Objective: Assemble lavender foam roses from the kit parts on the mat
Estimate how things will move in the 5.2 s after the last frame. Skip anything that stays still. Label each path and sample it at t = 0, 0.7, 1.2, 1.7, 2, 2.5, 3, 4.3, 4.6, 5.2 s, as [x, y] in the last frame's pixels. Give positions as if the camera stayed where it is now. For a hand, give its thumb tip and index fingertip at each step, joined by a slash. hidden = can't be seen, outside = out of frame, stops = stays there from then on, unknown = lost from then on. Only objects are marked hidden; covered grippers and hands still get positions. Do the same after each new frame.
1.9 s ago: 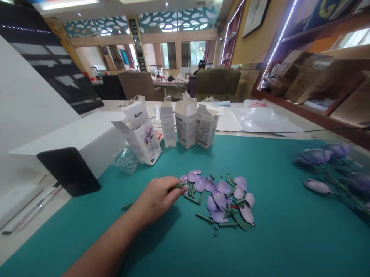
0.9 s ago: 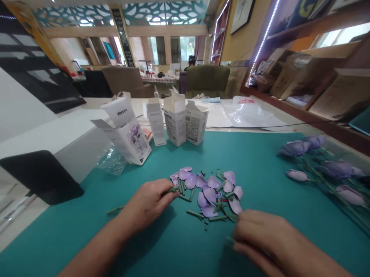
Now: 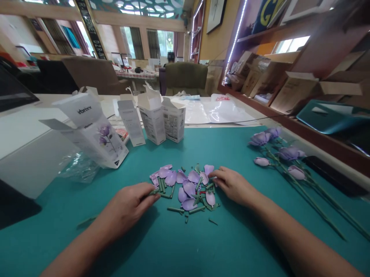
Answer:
long green stem: [88, 222] [90, 220] [89, 221] [85, 228] [80, 235] [84, 231] [92, 231] [77, 237] [81, 237] [80, 241]
left hand: [159, 193]/[151, 204] [159, 195]/[151, 205] [160, 196]/[153, 205] [160, 198]/[157, 203] [160, 196]/[163, 199] [160, 198]/[165, 196] [164, 196]/[168, 194] [153, 197]/[168, 186] [156, 200]/[172, 191] [159, 201]/[173, 191]
right hand: [216, 178]/[209, 178] [211, 172]/[205, 172] [214, 170]/[209, 172] [217, 177]/[212, 179] [202, 174]/[203, 177] [176, 187]/[170, 189] outside [169, 185]/[175, 181] [168, 186]/[174, 185] [168, 187]/[175, 187]

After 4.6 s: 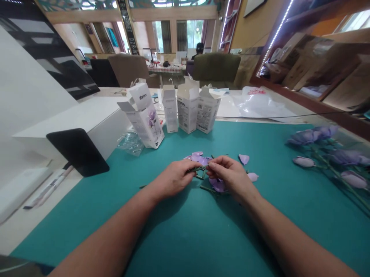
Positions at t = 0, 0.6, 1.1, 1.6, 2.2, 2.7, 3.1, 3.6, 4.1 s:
long green stem: [143, 187] [143, 189] [145, 188] [149, 187] [150, 183] [152, 183] [142, 183] [145, 181] [146, 181]
left hand: [194, 174]/[207, 169] [197, 175]/[208, 169] [201, 174]/[208, 174] [202, 173]/[204, 175] [202, 173]/[198, 181] [203, 172]/[202, 179] [195, 165]/[195, 168] [196, 167]/[195, 170] [196, 169]/[196, 171]
right hand: [208, 163]/[210, 165] [210, 162]/[211, 166] [208, 165]/[210, 169] [208, 166]/[209, 171] [205, 170]/[209, 174] [205, 169]/[209, 174] [256, 156]/[256, 161] [254, 173]/[251, 174] [244, 178]/[238, 177]

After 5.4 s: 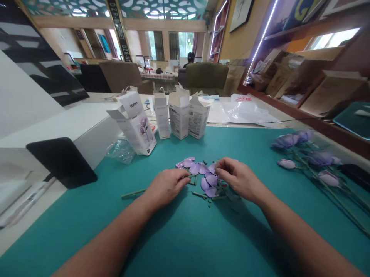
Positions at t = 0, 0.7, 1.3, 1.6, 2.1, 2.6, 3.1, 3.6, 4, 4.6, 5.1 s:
long green stem: [135, 193] [136, 193] [136, 194] [136, 196] [137, 200] [136, 198] [139, 195] [132, 195] [127, 193] [128, 192] [124, 191]
left hand: [189, 179]/[190, 182] [190, 179]/[193, 180] [192, 180]/[194, 182] [191, 181]/[196, 174] [194, 178]/[196, 181] [191, 173]/[190, 180] [194, 180]/[193, 184] [188, 173]/[186, 176] [182, 167]/[180, 172] [183, 170]/[182, 174] [180, 167]/[179, 172]
right hand: [216, 170]/[217, 173] [199, 173]/[195, 172] [192, 180]/[192, 175] [193, 179]/[193, 177] [194, 180]/[188, 177] [206, 170]/[203, 165] [200, 179]/[196, 178] [229, 158]/[226, 160] [232, 160]/[228, 161] [215, 160]/[214, 161] [216, 160]/[213, 163]

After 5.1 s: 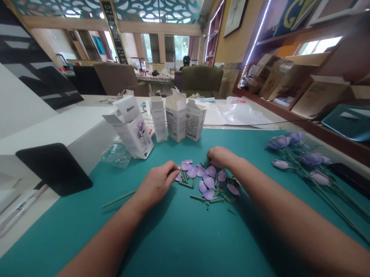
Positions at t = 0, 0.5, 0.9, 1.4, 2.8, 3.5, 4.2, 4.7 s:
long green stem: [121, 198] [123, 199] [126, 200] hidden [129, 200] [132, 198] [134, 196] [136, 196]
left hand: [178, 171]/[177, 176] [181, 174]/[181, 179] [185, 178]/[185, 183] [185, 175]/[182, 186] [186, 173]/[183, 179] stops
right hand: [214, 162]/[210, 165] [197, 169]/[195, 171] [191, 177]/[192, 178] [185, 176]/[186, 179] [220, 184]/[206, 182] [237, 174]/[223, 171] [233, 180]/[221, 178] [251, 178]/[240, 183]

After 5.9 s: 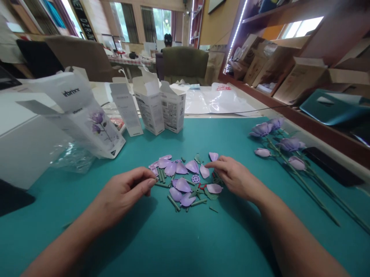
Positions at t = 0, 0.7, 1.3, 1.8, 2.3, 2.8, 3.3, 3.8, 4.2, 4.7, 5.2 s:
long green stem: [68, 225] [56, 229] [51, 229] [49, 229] [52, 230] [54, 229] [54, 229] [54, 229] [51, 229] [43, 232] [54, 225]
broad purple petal: [192, 167] [188, 166] [191, 168] [203, 171] hidden hidden hidden hidden hidden hidden hidden
rounded purple petal: [182, 185] [182, 185] [182, 185] [182, 185] [182, 185] [182, 185] [181, 178] [192, 169] hidden hidden hidden
left hand: [156, 180]/[155, 185] [152, 179]/[153, 187] [147, 174]/[149, 181] [147, 173]/[148, 180] [149, 173]/[149, 180] [148, 174]/[149, 181] [150, 173]/[150, 181] [149, 173]/[149, 179] [147, 173]/[149, 179] [143, 172]/[145, 178] [125, 160]/[127, 166]
right hand: [217, 168]/[204, 169] [195, 165]/[183, 166] [195, 163]/[183, 165] [201, 166]/[195, 167] [191, 179]/[188, 171] [199, 176]/[192, 171] [184, 182]/[184, 177] [198, 166]/[197, 170] [189, 163]/[185, 162] [180, 170]/[176, 172] [162, 176]/[158, 174]

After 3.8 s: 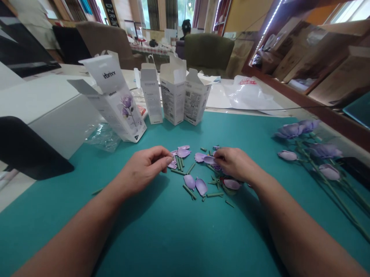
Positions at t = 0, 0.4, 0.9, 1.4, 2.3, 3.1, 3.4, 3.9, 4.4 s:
long green stem: [97, 192] [95, 192] [89, 193] [95, 190] [104, 184] [115, 179] stops
left hand: [174, 158]/[172, 164] [173, 158]/[171, 164] [169, 156]/[168, 162] [152, 143]/[151, 149] [177, 168]/[174, 175] [194, 168]/[188, 172] [192, 168]/[186, 172] [188, 168]/[183, 172] [187, 167]/[182, 171]
right hand: [216, 159]/[214, 163] [207, 155]/[203, 154] [197, 161]/[192, 162] [181, 163]/[176, 162] [243, 189]/[232, 185] [257, 181]/[248, 179] [251, 167]/[239, 161] [233, 160]/[220, 159] [250, 172]/[247, 172]

